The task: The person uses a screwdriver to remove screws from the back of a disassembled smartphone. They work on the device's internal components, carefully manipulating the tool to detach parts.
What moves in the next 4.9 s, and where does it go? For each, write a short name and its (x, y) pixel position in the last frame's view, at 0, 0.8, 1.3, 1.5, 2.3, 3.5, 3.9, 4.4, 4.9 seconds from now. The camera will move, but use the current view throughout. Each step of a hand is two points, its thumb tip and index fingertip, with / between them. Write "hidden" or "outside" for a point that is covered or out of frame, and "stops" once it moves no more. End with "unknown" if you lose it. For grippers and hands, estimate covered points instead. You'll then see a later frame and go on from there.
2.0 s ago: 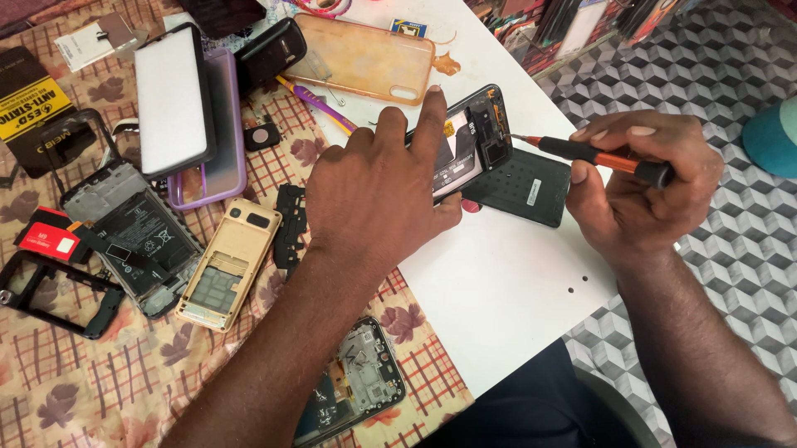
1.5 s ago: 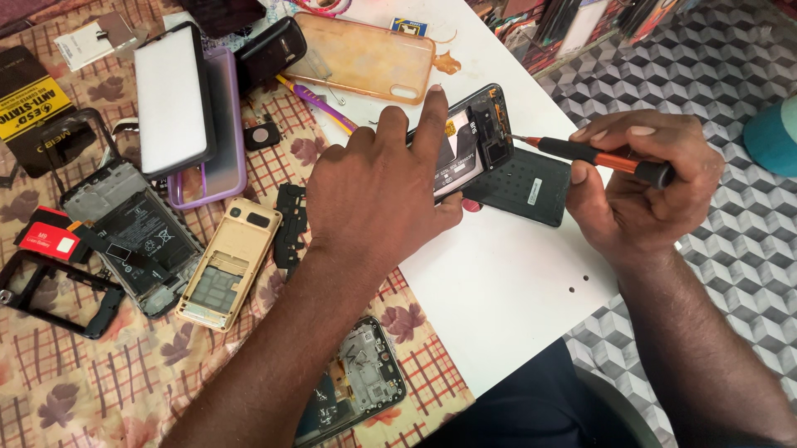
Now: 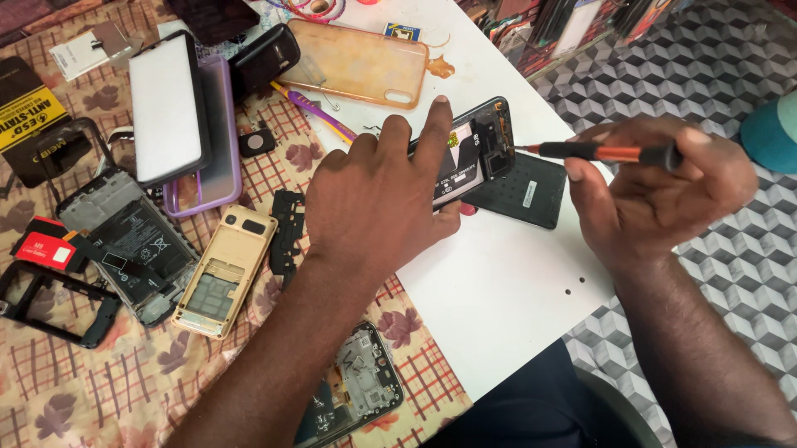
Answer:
orange and black screwdriver: (600, 152) (609, 166) (602, 167) (606, 161) (586, 156) (607, 145) (578, 172) (585, 172) (583, 176)
left hand: (451, 213)/(436, 102) (458, 218)/(437, 101) (461, 222)/(434, 99) (462, 221)/(436, 99) (456, 222)/(434, 110) (456, 228)/(433, 105) (461, 222)/(423, 96) stops
right hand: (578, 158)/(691, 145) (587, 165)/(701, 167) (567, 167)/(676, 169) (566, 172)/(667, 170) (544, 171)/(660, 147) (577, 154)/(687, 141) (554, 180)/(658, 159) (556, 180)/(664, 165) (550, 180)/(657, 179)

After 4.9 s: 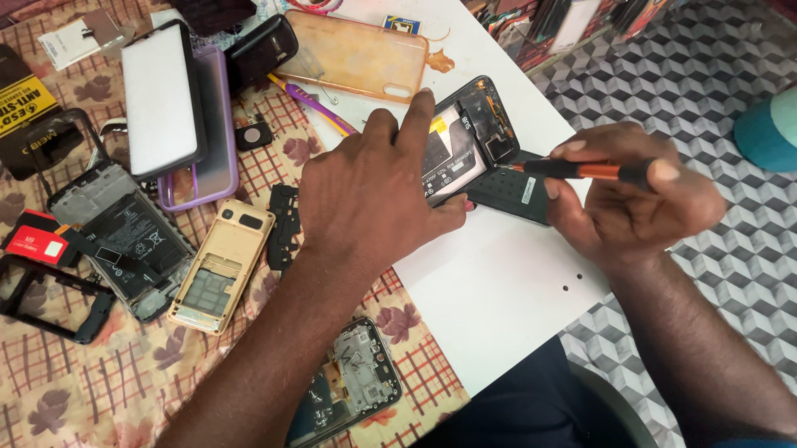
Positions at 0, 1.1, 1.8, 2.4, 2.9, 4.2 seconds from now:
opened black smartphone: (453, 144) (454, 148) (459, 144) (454, 144) (457, 144) (469, 145)
left hand: (460, 220)/(416, 89) (458, 220)/(424, 91) (459, 209)/(430, 88) (461, 216)/(415, 87) (461, 213)/(417, 92) (466, 198)/(443, 89)
right hand: (547, 174)/(654, 172) (526, 183)/(643, 162) (539, 176)/(650, 165) (558, 174)/(680, 182) (558, 173)/(680, 183) (540, 164)/(657, 146)

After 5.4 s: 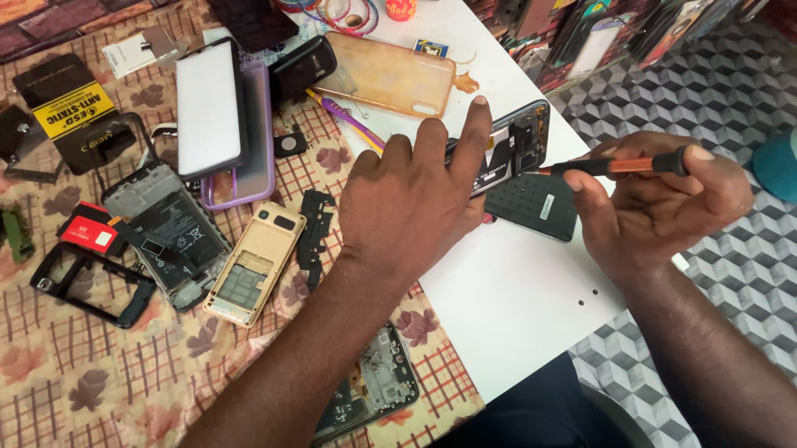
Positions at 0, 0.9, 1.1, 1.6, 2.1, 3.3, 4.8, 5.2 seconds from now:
opened black smartphone: (496, 154) (494, 145) (491, 144) (493, 143) (495, 144) (494, 144) (482, 151) (480, 148)
orange and black screwdriver: (609, 165) (557, 109) (580, 124) (586, 138) (578, 146) (561, 138) (596, 107) (587, 131)
left hand: (489, 199)/(473, 101) (450, 167)/(471, 95) (493, 177)/(468, 95) (453, 176)/(472, 93) (445, 163)/(472, 91) (446, 161)/(471, 93) (468, 196)/(460, 102) (476, 200)/(460, 101)
right hand: (571, 173)/(686, 162) (537, 128)/(598, 61) (557, 141)/(637, 83) (551, 159)/(652, 120) (542, 167)/(637, 130) (531, 161)/(599, 110) (558, 134)/(642, 50) (562, 151)/(648, 91)

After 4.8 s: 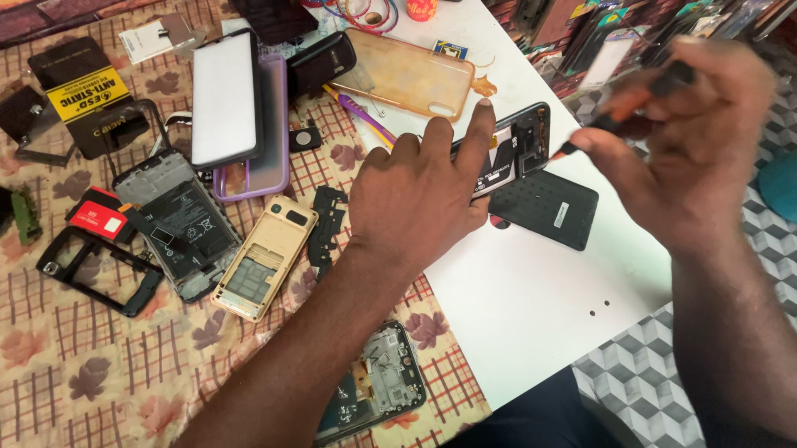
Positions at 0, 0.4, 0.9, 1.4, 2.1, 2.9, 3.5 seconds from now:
orange and black screwdriver: (616, 116) (604, 140) (603, 140) (602, 139) (614, 130) (614, 142) hidden
left hand: (481, 199)/(479, 106) (489, 204)/(479, 105) (489, 203)/(480, 105) (489, 206)/(479, 106) (487, 204)/(480, 105) (480, 190)/(473, 98) (504, 201)/(466, 99)
right hand: (576, 141)/(667, 60) (577, 159)/(668, 102) (571, 158)/(666, 105) (574, 154)/(669, 105) (587, 137)/(680, 92) (590, 149)/(655, 91) (527, 182)/(535, 153)

